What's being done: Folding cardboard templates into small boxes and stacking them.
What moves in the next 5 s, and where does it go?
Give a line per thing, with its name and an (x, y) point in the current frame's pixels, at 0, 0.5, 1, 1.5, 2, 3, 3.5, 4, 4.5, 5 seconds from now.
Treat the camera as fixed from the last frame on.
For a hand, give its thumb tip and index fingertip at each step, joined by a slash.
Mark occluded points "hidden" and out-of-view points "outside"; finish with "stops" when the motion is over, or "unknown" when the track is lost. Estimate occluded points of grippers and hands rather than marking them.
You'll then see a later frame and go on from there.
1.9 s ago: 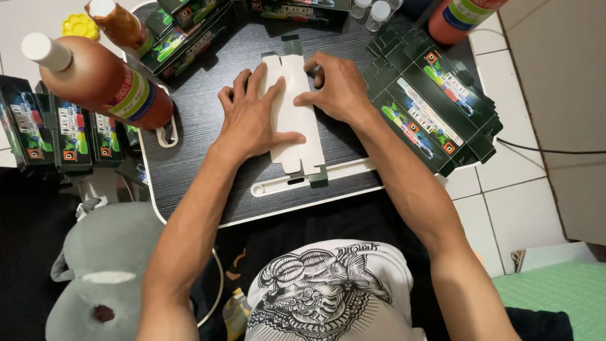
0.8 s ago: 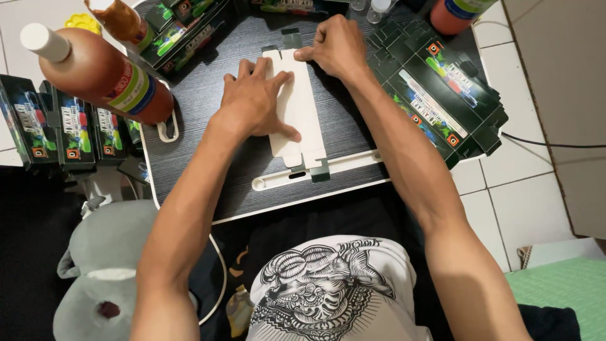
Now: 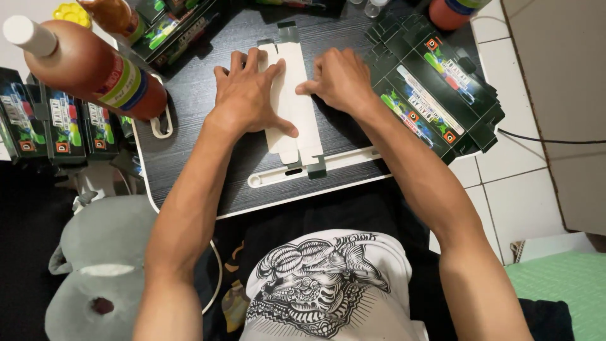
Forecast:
white and green cardboard box template: (291, 102) (290, 102) (291, 102) (290, 102) (291, 102) (291, 101) (287, 99) (282, 90) (282, 92) (279, 83)
left hand: (297, 138)/(283, 72) (297, 142)/(283, 65) (301, 146)/(283, 62) (301, 145)/(283, 63) (300, 146)/(284, 63) (300, 146)/(283, 64) (287, 79)/(242, 25) (275, 65)/(255, 37) (276, 70)/(255, 38) (258, 55)/(236, 27)
right hand: (296, 92)/(325, 86) (307, 135)/(337, 131) (309, 149)/(333, 131) (306, 136)/(331, 115) (296, 96)/(324, 79) (291, 49)/(324, 57) (294, 47)/(327, 60) (299, 28)/(298, 49) (294, 37)/(299, 42) (299, 48)/(297, 27)

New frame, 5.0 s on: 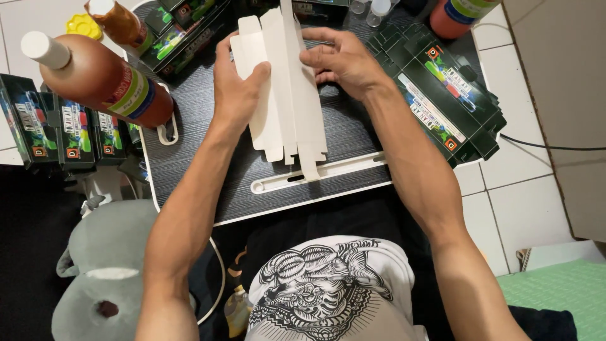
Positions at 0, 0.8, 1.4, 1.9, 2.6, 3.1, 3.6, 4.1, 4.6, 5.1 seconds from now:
white and green cardboard box template: (283, 90) (289, 99) stops
left hand: (263, 64)/(241, 36) (269, 74)/(243, 38) (330, 124)/(309, 80) (318, 119)/(316, 83) (316, 135)/(310, 79) (316, 137)/(311, 79) (317, 139)/(309, 81) (316, 155)/(309, 80) stops
right hand: (302, 56)/(300, 36) (296, 70)/(295, 48) (308, 59)/(315, 63) (312, 68)/(331, 62) (313, 55)/(343, 50) (312, 79)/(344, 74) (312, 122)/(345, 119) (313, 150)/(346, 138) (314, 138)/(338, 117) (311, 99)/(340, 79)

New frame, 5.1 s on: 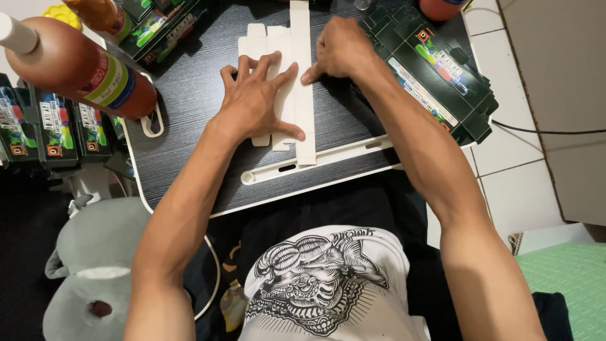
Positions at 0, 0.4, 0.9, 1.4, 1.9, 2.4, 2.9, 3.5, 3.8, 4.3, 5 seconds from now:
white and green cardboard box template: (281, 86) (281, 86) (281, 87) (280, 88) (279, 92) (279, 95) (274, 103) (282, 95) (267, 94) (269, 95) (275, 105)
left hand: (305, 144)/(298, 68) (304, 144)/(298, 68) (304, 143)/(298, 68) (302, 118)/(286, 58) (285, 81)/(259, 35) (270, 50)/(250, 17) (246, 39)/(237, 36) (247, 49)/(227, 20) (237, 42)/(219, 18) (280, 64)/(259, 23) (293, 84)/(287, 49)
right hand: (300, 87)/(329, 66) (299, 61)/(326, 46) (297, 35)/(322, 44) (296, 51)/(310, 30) (290, 51)/(300, 27) (273, 45)/(275, 14) (285, 69)/(287, 35) (301, 43)/(307, 15) (305, 75)/(306, 55) (296, 71)/(299, 48) (308, 51)/(300, 46)

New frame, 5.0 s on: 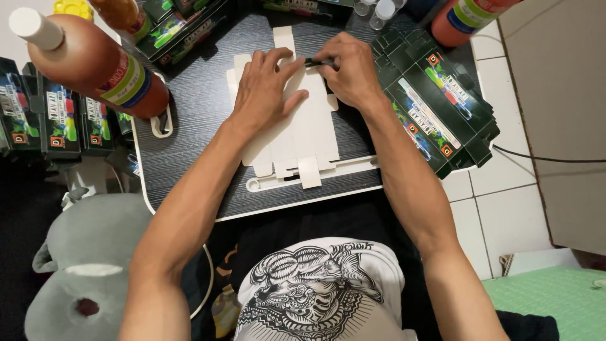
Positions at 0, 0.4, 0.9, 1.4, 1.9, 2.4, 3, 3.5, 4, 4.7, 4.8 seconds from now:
white and green cardboard box template: (285, 114) (286, 114) (285, 113) (284, 125) (288, 120) (296, 126) (297, 131) (293, 132) (287, 132) (285, 137) (286, 137)
left hand: (304, 94)/(302, 60) (309, 93)/(303, 64) (311, 90)/(300, 59) (295, 66)/(295, 61) (311, 75)/(300, 53) (306, 72)/(295, 64) (306, 74)/(297, 71) (308, 73)/(292, 73) stops
right hand: (322, 64)/(315, 58) (317, 74)/(306, 61) (329, 66)/(324, 55) (310, 61)/(315, 64) (315, 53)/(323, 46) (310, 55)/(307, 53) (304, 61)/(308, 63) (302, 67)/(307, 72) (306, 63)/(316, 70) (308, 66)/(311, 74) (308, 69)/(310, 63)

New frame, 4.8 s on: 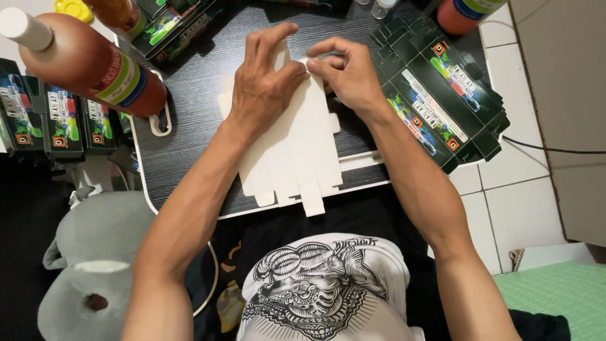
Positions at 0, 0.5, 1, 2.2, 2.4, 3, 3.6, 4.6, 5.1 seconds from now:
white and green cardboard box template: (285, 134) (299, 125) (296, 123) (300, 135) (302, 127) (301, 122) (300, 124) stops
left hand: (306, 63)/(292, 70) (288, 64)/(261, 5) (291, 63)/(282, 34) (295, 82)/(289, 82) (312, 95)/(297, 65) (292, 63)/(283, 46) (294, 72)/(287, 72) (286, 55)/(287, 36) (295, 60)/(296, 51)
right hand: (306, 62)/(309, 56) (315, 50)/(320, 35) (306, 65)/(321, 41) (298, 79)/(315, 59) (304, 67)/(320, 49) (304, 71)/(318, 51) (301, 67)/(312, 53) (306, 68)/(313, 57) (308, 64)/(312, 59)

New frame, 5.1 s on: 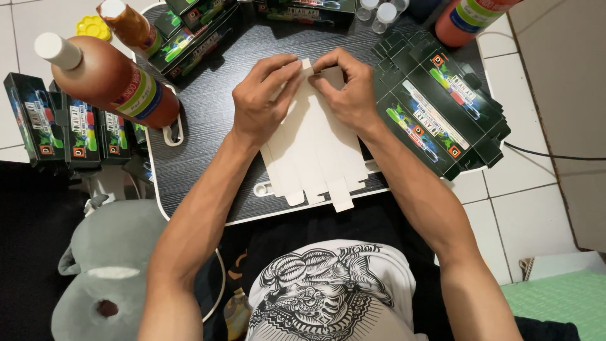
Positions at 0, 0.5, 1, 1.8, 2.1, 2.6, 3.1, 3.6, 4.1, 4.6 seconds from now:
white and green cardboard box template: (309, 134) (305, 136) (305, 137) (308, 134) (307, 136) (310, 138) (311, 134) (310, 136) (311, 126) (312, 122)
left hand: (300, 72)/(300, 65) (305, 78)/(298, 68) (297, 75)/(298, 69) (301, 94)/(290, 80) (292, 93)/(290, 72) (297, 98)/(294, 91) (299, 85)/(290, 72) (298, 91)/(287, 95) (289, 85)/(278, 50) (284, 73)/(284, 65)
right hand: (312, 76)/(315, 72) (307, 76)/(313, 75) (306, 78)/(311, 74) (322, 64)/(327, 58) (316, 71)/(321, 66) (316, 72)/(321, 67) (322, 65)/(328, 61) (316, 68)/(322, 63) (328, 58)/(333, 52) (335, 53)/(340, 49)

